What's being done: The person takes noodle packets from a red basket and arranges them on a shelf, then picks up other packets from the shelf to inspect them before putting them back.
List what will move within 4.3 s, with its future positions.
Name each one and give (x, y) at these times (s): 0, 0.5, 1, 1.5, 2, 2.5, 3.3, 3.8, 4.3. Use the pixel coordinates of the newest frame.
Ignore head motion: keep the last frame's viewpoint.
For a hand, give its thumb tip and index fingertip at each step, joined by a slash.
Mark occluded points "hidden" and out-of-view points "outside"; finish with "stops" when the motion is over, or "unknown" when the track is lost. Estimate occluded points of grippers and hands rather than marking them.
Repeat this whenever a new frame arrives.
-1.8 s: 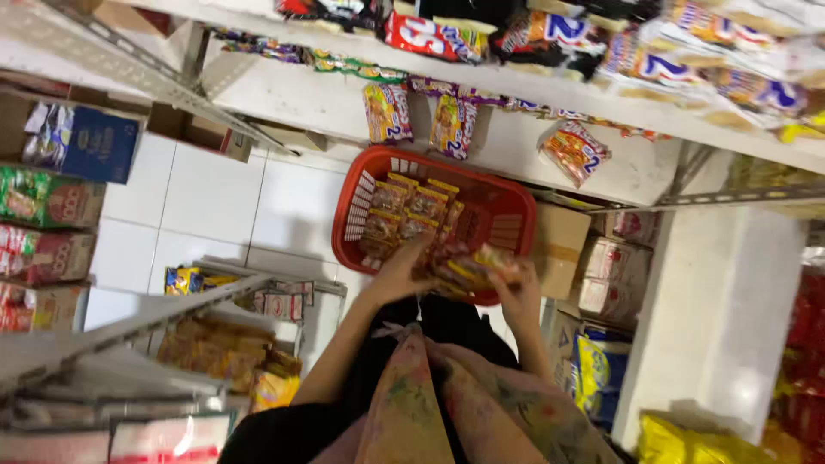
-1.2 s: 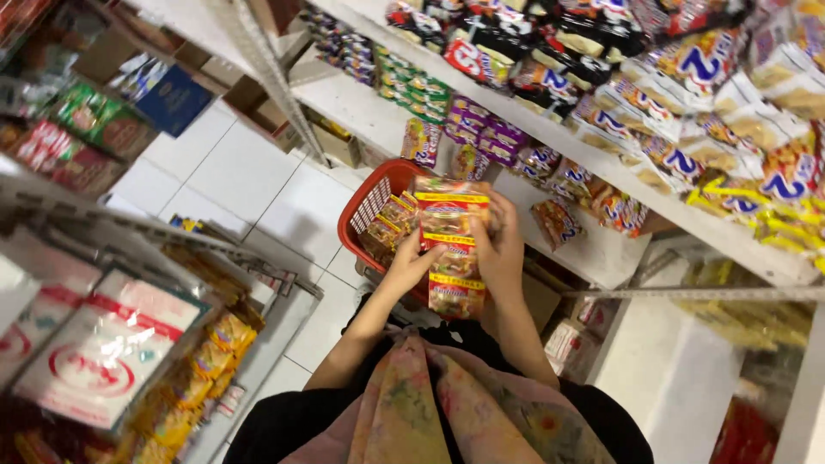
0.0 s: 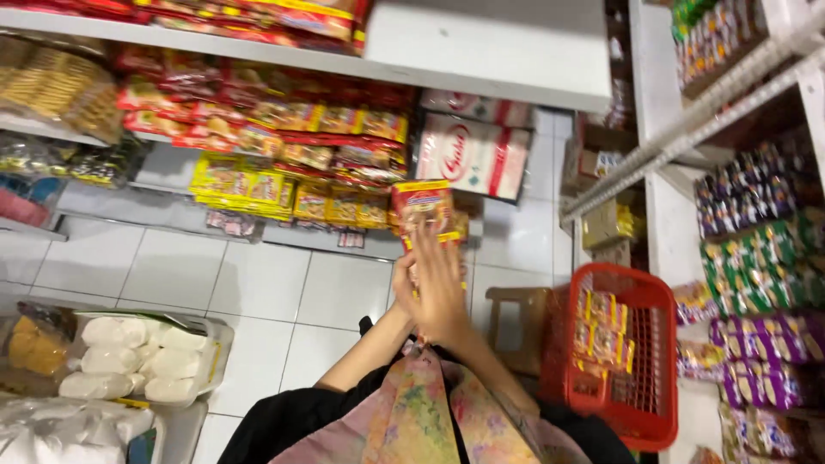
Sedaap sachet strip, red and yellow: (428, 232) (288, 241) (307, 155) outside outside outside hidden hidden hidden
left hand: (412, 250)/(448, 240) (275, 257)/(306, 222) (303, 202)/(291, 163) outside outside (255, 16)/outside (356, 321)/(369, 293) (523, 416)/(543, 409) (630, 401)/(636, 397)
right hand: (399, 277)/(417, 229) (387, 286)/(374, 260) (413, 190)/(414, 167) outside outside outside (400, 323)/(413, 303) (548, 446)/(563, 437) (639, 446)/(646, 441)

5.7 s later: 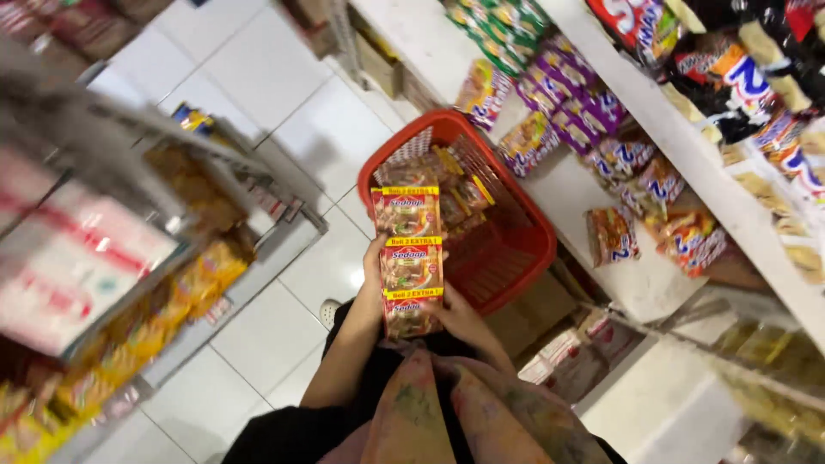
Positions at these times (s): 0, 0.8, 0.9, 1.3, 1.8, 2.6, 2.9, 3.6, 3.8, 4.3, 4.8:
Sedaap sachet strip, red and yellow: (411, 262) outside outside outside outside outside outside outside outside outside hidden
left hand: (385, 239)/(427, 227) outside outside outside outside outside outside outside outside outside outside
right hand: (423, 303)/(421, 277) outside/(219, 422) outside outside outside outside outside outside outside outside outside

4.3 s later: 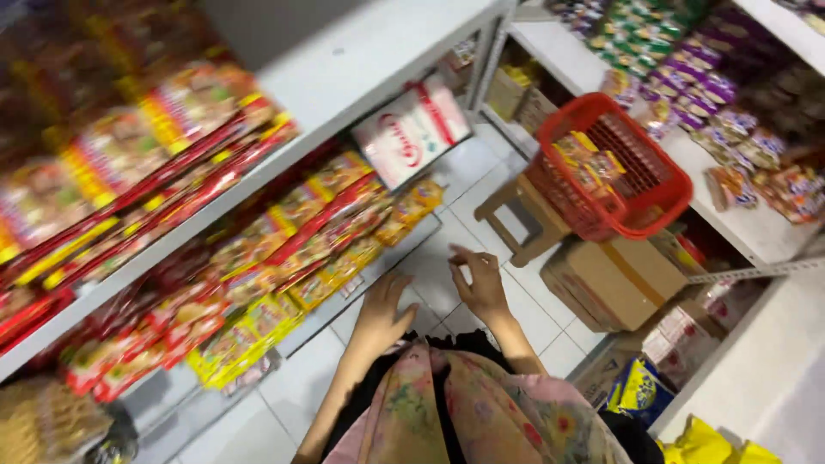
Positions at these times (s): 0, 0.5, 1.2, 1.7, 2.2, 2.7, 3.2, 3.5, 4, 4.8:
Sedaap sachet strip, red and yellow: (601, 171) (601, 171) (601, 171) (601, 171) (664, 97) (704, 66) (750, 117) (692, 180) (607, 266) (483, 276)
left hand: (415, 308)/(409, 278) (580, 311)/(578, 293) (631, 202)/(629, 191) (621, 154)/(613, 157) (611, 161)/(591, 165) (618, 111)/(630, 129) (606, 154)/(637, 148) (556, 197)/(566, 178) (500, 260)/(510, 232) (462, 288)/(405, 262)
right hand: (454, 270)/(451, 248) (626, 290)/(624, 279) (678, 216)/(678, 208) (607, 163)/(602, 163) (616, 159)/(608, 167) (636, 171)/(632, 165) (709, 132)/(727, 98) (625, 224)/(616, 179) (560, 241)/(538, 220) (457, 261)/(431, 219)

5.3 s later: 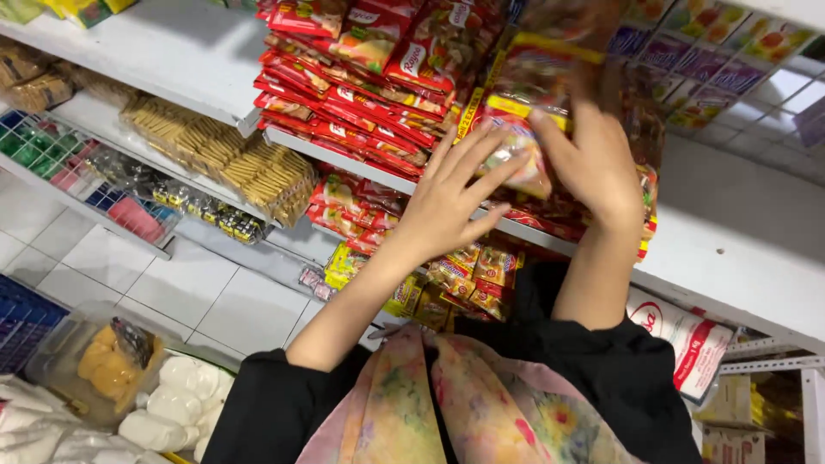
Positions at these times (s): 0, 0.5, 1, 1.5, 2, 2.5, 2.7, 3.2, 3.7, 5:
Sedaap sachet strip, red and yellow: (539, 97) (497, 120) (506, 142) stops
left hand: (504, 209)/(515, 155) (477, 193)/(489, 172) (461, 257)/(474, 242) (434, 442)/(450, 425) outside outside outside outside outside outside
right hand: (536, 118)/(569, 61) (498, 184)/(512, 143) (498, 270)/(511, 244) outside/(494, 448) outside outside outside outside outside outside

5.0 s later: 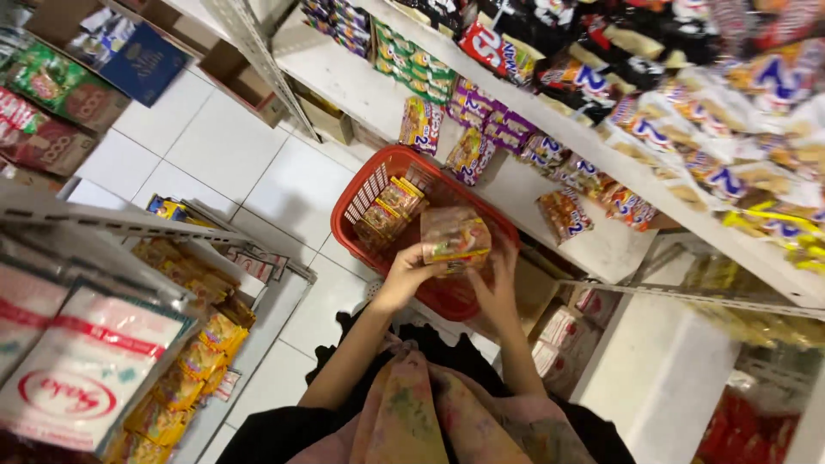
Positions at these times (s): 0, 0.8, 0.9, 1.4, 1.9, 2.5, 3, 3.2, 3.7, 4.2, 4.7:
Sedaap sachet strip, red and yellow: (454, 240) (368, 345) (356, 356) outside outside outside outside outside outside outside hidden
left hand: (442, 267)/(448, 247) (357, 408)/(369, 354) (334, 416)/(355, 369) outside outside outside unknown
right hand: (469, 269)/(482, 244) (352, 402)/(369, 346) (303, 454)/(284, 414) outside outside outside unknown

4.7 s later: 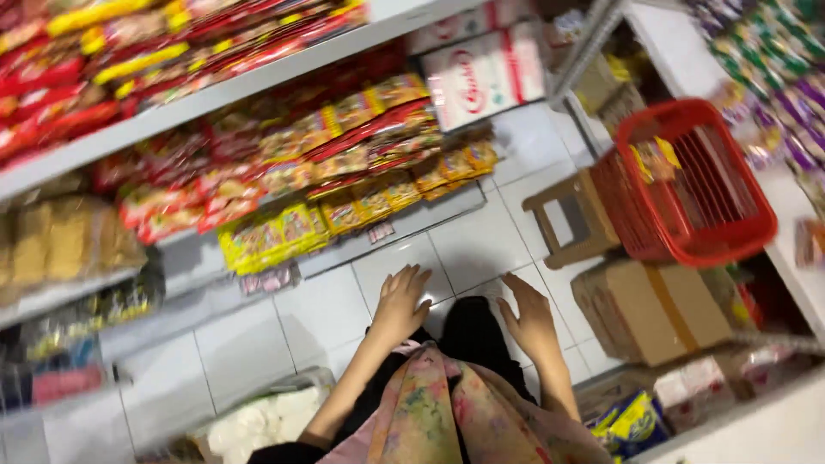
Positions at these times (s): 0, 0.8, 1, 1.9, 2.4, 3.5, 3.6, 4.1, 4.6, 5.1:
Sedaap sachet strip, red and yellow: (655, 160) (655, 160) (655, 160) (644, 129) (656, 120) (781, 339) (770, 349) (803, 269) (624, 196) outside
left hand: (425, 302)/(425, 269) (623, 280)/(632, 261) (645, 257)/(653, 239) (618, 148)/(621, 137) (652, 139)/(644, 148) (816, 329)/(809, 356) (804, 337)/(793, 358) (794, 246)/(813, 282) (632, 197)/(637, 181) (279, 51)/(283, 17)
right hand: (499, 299)/(504, 276) (664, 287)/(669, 273) (694, 254)/(697, 241) (634, 138)/(623, 145) (654, 131)/(640, 129) (768, 375)/(793, 396) outside (722, 314)/(760, 297) (605, 215)/(631, 190) outside

